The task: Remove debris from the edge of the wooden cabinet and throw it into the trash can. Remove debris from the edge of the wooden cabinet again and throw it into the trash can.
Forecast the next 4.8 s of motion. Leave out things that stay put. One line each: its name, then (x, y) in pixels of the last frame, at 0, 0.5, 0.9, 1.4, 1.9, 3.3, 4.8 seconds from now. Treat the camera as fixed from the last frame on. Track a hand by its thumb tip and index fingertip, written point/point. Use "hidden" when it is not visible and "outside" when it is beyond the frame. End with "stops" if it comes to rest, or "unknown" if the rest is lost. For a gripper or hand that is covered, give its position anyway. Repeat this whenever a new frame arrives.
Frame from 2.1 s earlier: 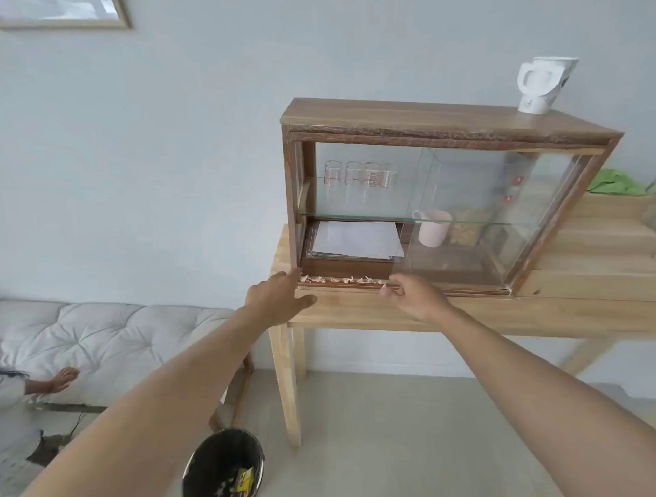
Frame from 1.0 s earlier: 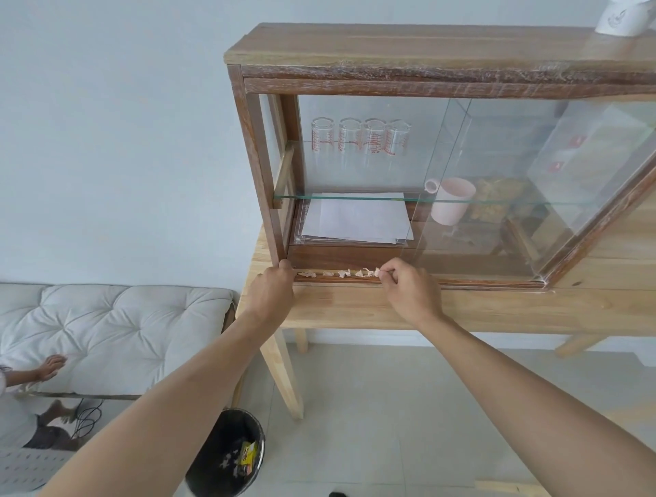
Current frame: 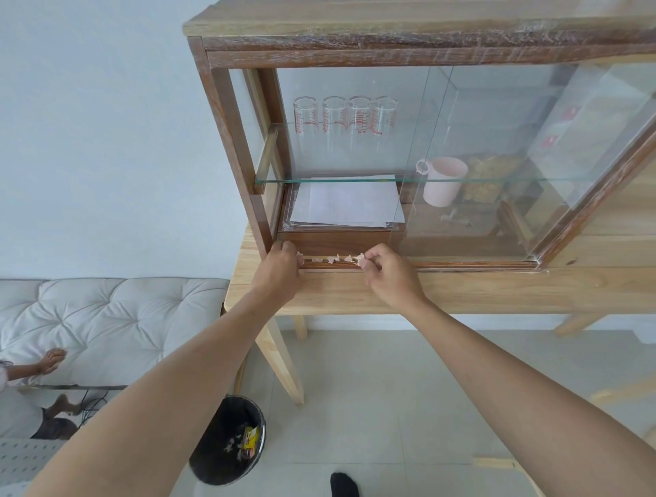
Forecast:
small clump of white paper scraps: (300, 257) (262, 306) (204, 410) (215, 459) hidden hidden hidden
small clump of white paper scraps: (361, 260) (332, 302) (242, 390) (230, 442) hidden hidden hidden
left hand: (295, 257)/(291, 257) (256, 302)/(256, 312) (198, 408)/(202, 416) (209, 465)/(213, 465) (205, 469)/(186, 457) (290, 258)/(289, 269) (303, 256)/(309, 269)
right hand: (363, 259)/(366, 263) (333, 306)/(337, 309) (246, 396)/(248, 395) (236, 444)/(233, 441) (228, 455)/(231, 428) (356, 264)/(357, 263) (335, 253)/(343, 271)

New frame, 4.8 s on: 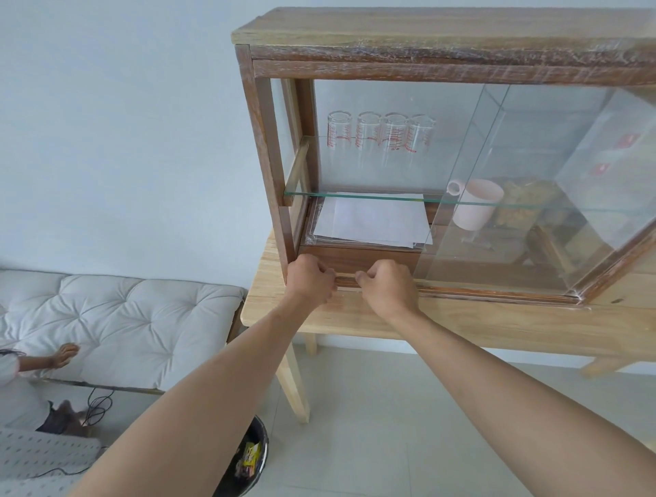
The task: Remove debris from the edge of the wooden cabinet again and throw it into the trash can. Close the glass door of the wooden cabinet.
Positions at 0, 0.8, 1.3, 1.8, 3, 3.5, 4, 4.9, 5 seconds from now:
pinch of pale paper scraps: (333, 274) (187, 372) (168, 479) hidden hidden hidden hidden hidden hidden
pinch of white paper scraps: (359, 275) (237, 363) (208, 438) hidden hidden hidden hidden hidden hidden
sliding glass cabinet door: (554, 197) (554, 197) (554, 197) (554, 197) (554, 197) (554, 197) (544, 202) (463, 199) (457, 200)
left hand: (325, 272)/(330, 286) (180, 374)/(179, 387) (161, 485)/(163, 492) (198, 470)/(189, 462) (157, 343)/(140, 298) (292, 235)/(270, 193) (296, 226)/(280, 190) (295, 232)/(278, 189) (295, 232)/(278, 188)
right hand: (359, 272)/(366, 290) (229, 364)/(240, 377) (200, 440)/(207, 438) (217, 452)/(226, 430) (248, 336)/(269, 307) (467, 245)/(466, 222) (494, 235)/(512, 161) (438, 242)/(444, 170) (447, 248)/(450, 176)

